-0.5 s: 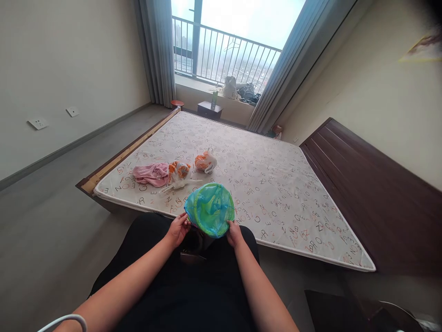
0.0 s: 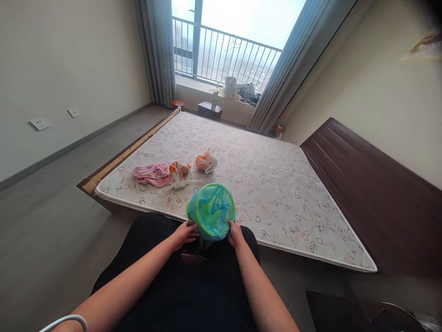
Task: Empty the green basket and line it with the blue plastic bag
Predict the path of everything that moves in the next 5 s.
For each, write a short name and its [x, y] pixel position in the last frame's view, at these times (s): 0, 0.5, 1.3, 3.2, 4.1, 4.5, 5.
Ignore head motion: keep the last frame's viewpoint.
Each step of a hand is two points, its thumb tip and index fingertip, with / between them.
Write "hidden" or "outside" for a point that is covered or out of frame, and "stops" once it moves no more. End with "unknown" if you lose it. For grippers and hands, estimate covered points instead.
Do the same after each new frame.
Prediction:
green plastic basket: [211, 213] [212, 213] [211, 212] [211, 210] [209, 209] [208, 211] [194, 208]
blue plastic bag: [212, 211] [212, 211] [211, 211] [209, 207] [219, 208] [211, 209] [196, 207]
thin red tie strip: hidden hidden hidden hidden [212, 223] [212, 220] [184, 209]
left hand: [199, 223]/[196, 224] [198, 229]/[197, 228] [198, 230]/[196, 230] [195, 219]/[191, 220] [214, 222]/[207, 221] [216, 219]/[214, 217] [195, 220]/[196, 215]
right hand: [227, 220]/[228, 216] [227, 220]/[228, 216] [226, 219]/[226, 215] [225, 218]/[226, 215] [231, 219]/[231, 218] [225, 222]/[228, 220] [220, 212]/[218, 211]

